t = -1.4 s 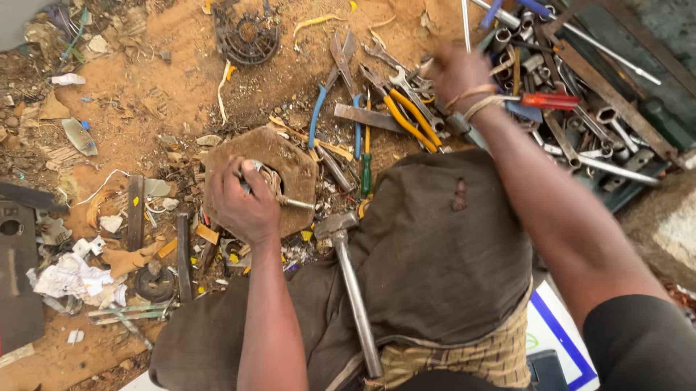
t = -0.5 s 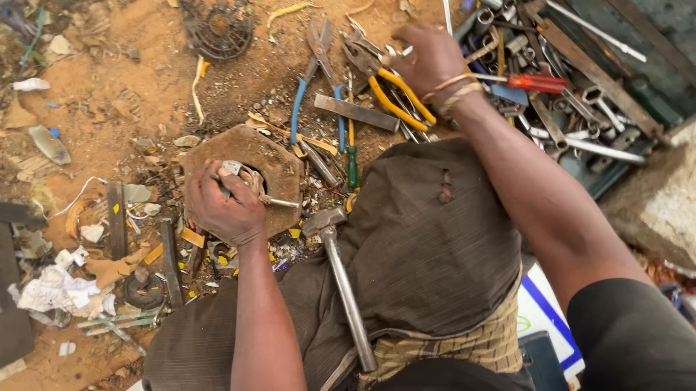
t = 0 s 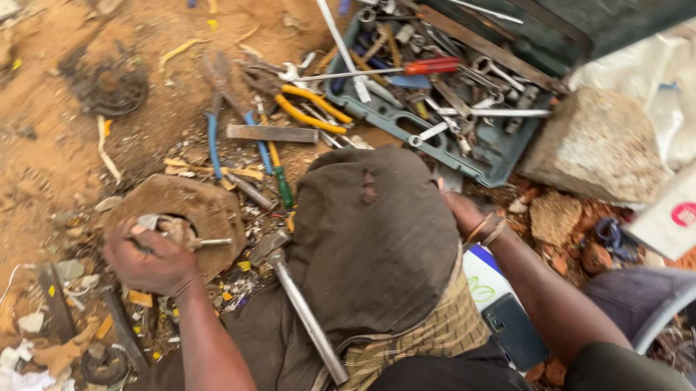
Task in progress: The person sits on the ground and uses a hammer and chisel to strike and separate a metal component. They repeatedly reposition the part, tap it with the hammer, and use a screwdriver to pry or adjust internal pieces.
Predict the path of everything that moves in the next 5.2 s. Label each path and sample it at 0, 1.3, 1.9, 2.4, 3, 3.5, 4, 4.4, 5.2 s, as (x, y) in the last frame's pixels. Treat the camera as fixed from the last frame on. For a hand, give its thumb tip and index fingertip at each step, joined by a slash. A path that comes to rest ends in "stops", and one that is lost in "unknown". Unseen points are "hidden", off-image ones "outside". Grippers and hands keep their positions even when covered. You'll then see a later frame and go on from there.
red-handled screwdriver: (415, 68) (415, 68) (415, 68) (415, 68) (415, 68) (415, 68) (415, 68) (415, 68) (374, 62)
yellow-handled pliers: (291, 98) (291, 98) (291, 98) (291, 98) (291, 98) (291, 98) (291, 98) (291, 98) (284, 73)
left hand: (134, 226)/(134, 223) (124, 233)/(124, 228) (125, 234)/(124, 228) (123, 227)/(127, 225) (134, 220)/(135, 212) (146, 218)/(140, 211) (147, 218)/(139, 208) (144, 221)/(139, 210) (144, 222)/(140, 215)
right hand: (438, 192)/(426, 192) (498, 107)/(494, 101) (506, 102)/(517, 88) (404, 187)/(410, 147) (434, 226)/(434, 200) (302, 169)/(302, 164) (311, 179)/(319, 162) (379, 151)/(372, 137) (377, 104)/(369, 94)

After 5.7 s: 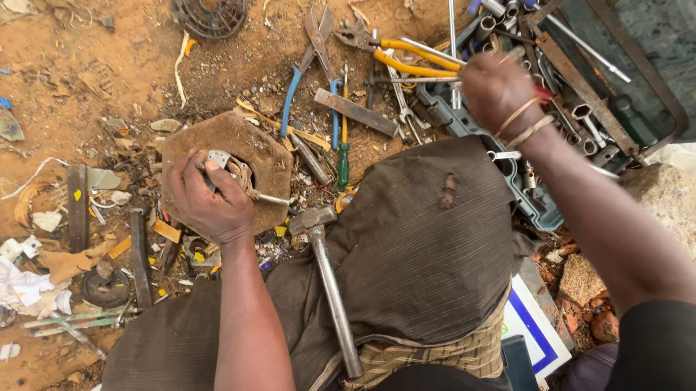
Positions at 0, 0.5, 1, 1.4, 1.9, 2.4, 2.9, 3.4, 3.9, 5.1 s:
red-handled screwdriver: (535, 93) (531, 86) (531, 86) (531, 86) (531, 86) (531, 86) (520, 56) (553, 51) (516, 62) (516, 62)
T-handle socket wrench: (430, 80) (455, 80) (431, 87) (418, 83) outside stops
left hand: (208, 163)/(203, 155) (205, 162)/(197, 155) (200, 164)/(197, 157) (204, 167)/(197, 158) (201, 164)/(192, 161) (188, 171)/(185, 165) (185, 172)/(179, 162) (189, 172)/(183, 163) (181, 172)/(169, 159) (321, 264)/(318, 266)
right hand: (464, 81)/(468, 84) (469, 146)/(454, 149) (469, 90)/(467, 85) (438, 105)/(433, 96) (410, 31)/outside (524, 160)/(540, 142) (516, 77)/(511, 68) (565, 99)/(571, 86) (475, 217)/(494, 187) (536, 202)/(538, 200)

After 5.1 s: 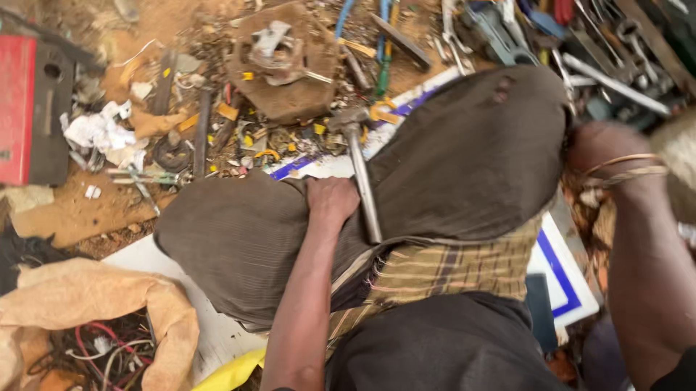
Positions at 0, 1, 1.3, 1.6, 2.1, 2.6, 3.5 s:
small metal motor: (276, 53) (276, 53) (276, 53) (276, 53) (276, 53) (276, 53) (261, 69)
long silver bolt: (318, 77) (318, 77) (318, 77) (318, 77) (318, 77) (318, 77) (297, 106)
left hand: (349, 186)/(346, 192) (352, 310)/(350, 292) (346, 346)/(346, 334) (332, 361)/(329, 352) (347, 315)/(339, 314) (347, 293)/(332, 271) (264, 61)/(260, 53)
right hand: (574, 145)/(577, 145) (407, 135)/(417, 125) (406, 112)/(419, 107) (507, 40)/(512, 48) (532, 114)/(506, 119) (518, 183)/(509, 183) (533, 115)/(542, 103)

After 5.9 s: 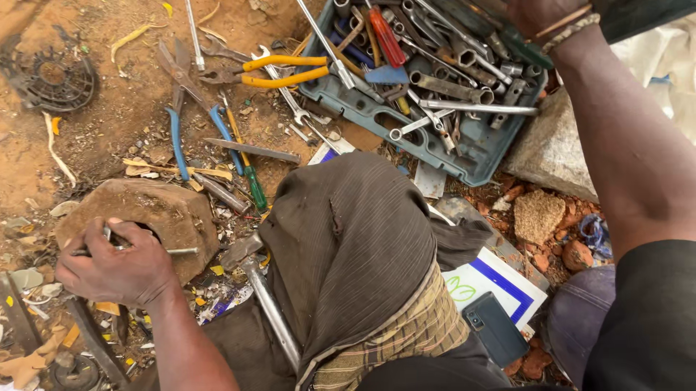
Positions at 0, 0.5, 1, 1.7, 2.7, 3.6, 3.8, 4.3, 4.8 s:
small metal motor: (117, 239) (114, 240) (115, 236) (135, 227) (149, 197) (158, 186) (156, 186) (162, 184) (155, 187)
long silver bolt: (182, 251) (180, 251) (181, 250) (188, 240) (206, 205) (215, 199) stops
silver combination spanner: hidden hidden hidden (243, 179) (215, 189) (204, 171) (191, 184) (216, 215) (225, 201)
left hand: (113, 242)/(106, 233) (113, 242)/(104, 234) (111, 240)/(101, 230) (84, 219)/(117, 208) (162, 184)/(126, 189) (175, 177)/(130, 182) (178, 178)/(130, 182) (168, 177)/(130, 173) (176, 182)/(131, 173)

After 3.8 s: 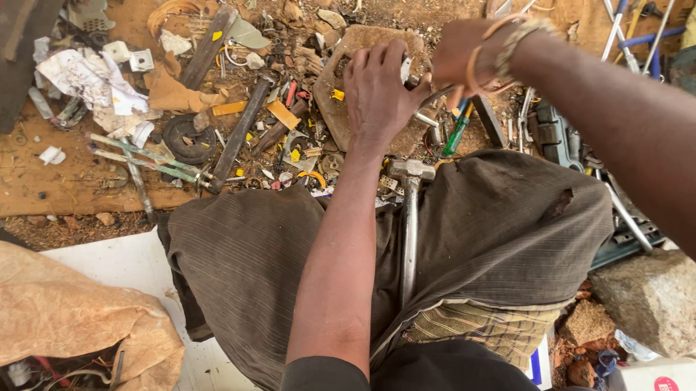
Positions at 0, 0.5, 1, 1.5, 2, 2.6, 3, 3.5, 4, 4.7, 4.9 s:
small metal motor: (403, 72) (405, 75) (395, 72) (374, 76) (391, 111) (364, 103) (361, 98) (370, 122) (362, 113) (366, 107) (367, 108)
long silver bolt: (426, 119) (428, 120) (424, 118) (431, 106) (450, 154) (415, 116) (414, 106) (414, 132) (419, 117) (408, 116) (423, 116)
silver combination spanner: (439, 95) (436, 130) (414, 127) (418, 138) (446, 110) (451, 158) (673, 146) (643, 158) stops
left hand: (430, 82)/(402, 52) (427, 75)/(404, 47) (422, 84)/(401, 47) (393, 74)/(371, 42) (411, 116)/(399, 83) (365, 90)/(355, 71) (366, 83)/(352, 64) (373, 117)/(350, 88) (368, 98)/(347, 81) (370, 102)/(350, 83) (377, 102)/(353, 79)
right hand: (438, 97)/(468, 91) (435, 146)/(428, 113) (418, 170)/(422, 128) (459, 132)/(433, 142) outside (497, 174)/(470, 163) (646, 170)/(693, 144) (427, 139)/(435, 144) (416, 132)/(425, 98) (410, 114)/(413, 115) (415, 122)/(411, 111)

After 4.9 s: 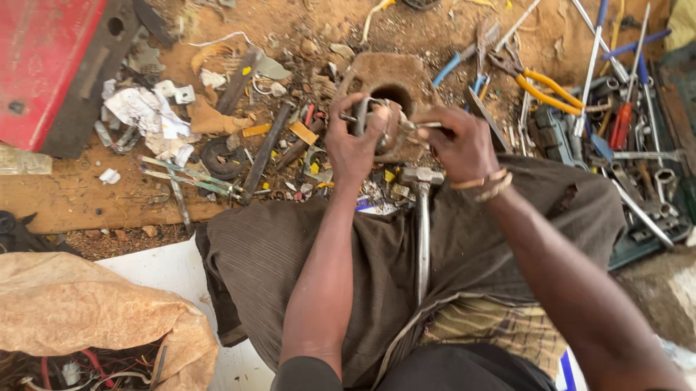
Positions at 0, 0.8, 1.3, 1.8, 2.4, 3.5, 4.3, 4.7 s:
small metal motor: (377, 122) (384, 121) (384, 122) (394, 111) (399, 103) (394, 128) (388, 120) (388, 110)
long silver bolt: (427, 125) (435, 132) (432, 130) (430, 147) hidden hidden hidden hidden
left hand: (386, 115)/(363, 98) (395, 117)/(372, 97) (394, 113)/(368, 93) (396, 112)/(364, 83) (415, 110)/(391, 79) (402, 167)/(368, 85) (362, 104)/(361, 96) (323, 90)/(313, 82)
right hand: (421, 131)/(416, 121) (412, 140)/(427, 115) (416, 132)/(421, 124) (429, 131)/(410, 115) (436, 241)/(423, 219) (394, 166)/(414, 123) (387, 164)/(417, 100) (408, 140)/(415, 78)

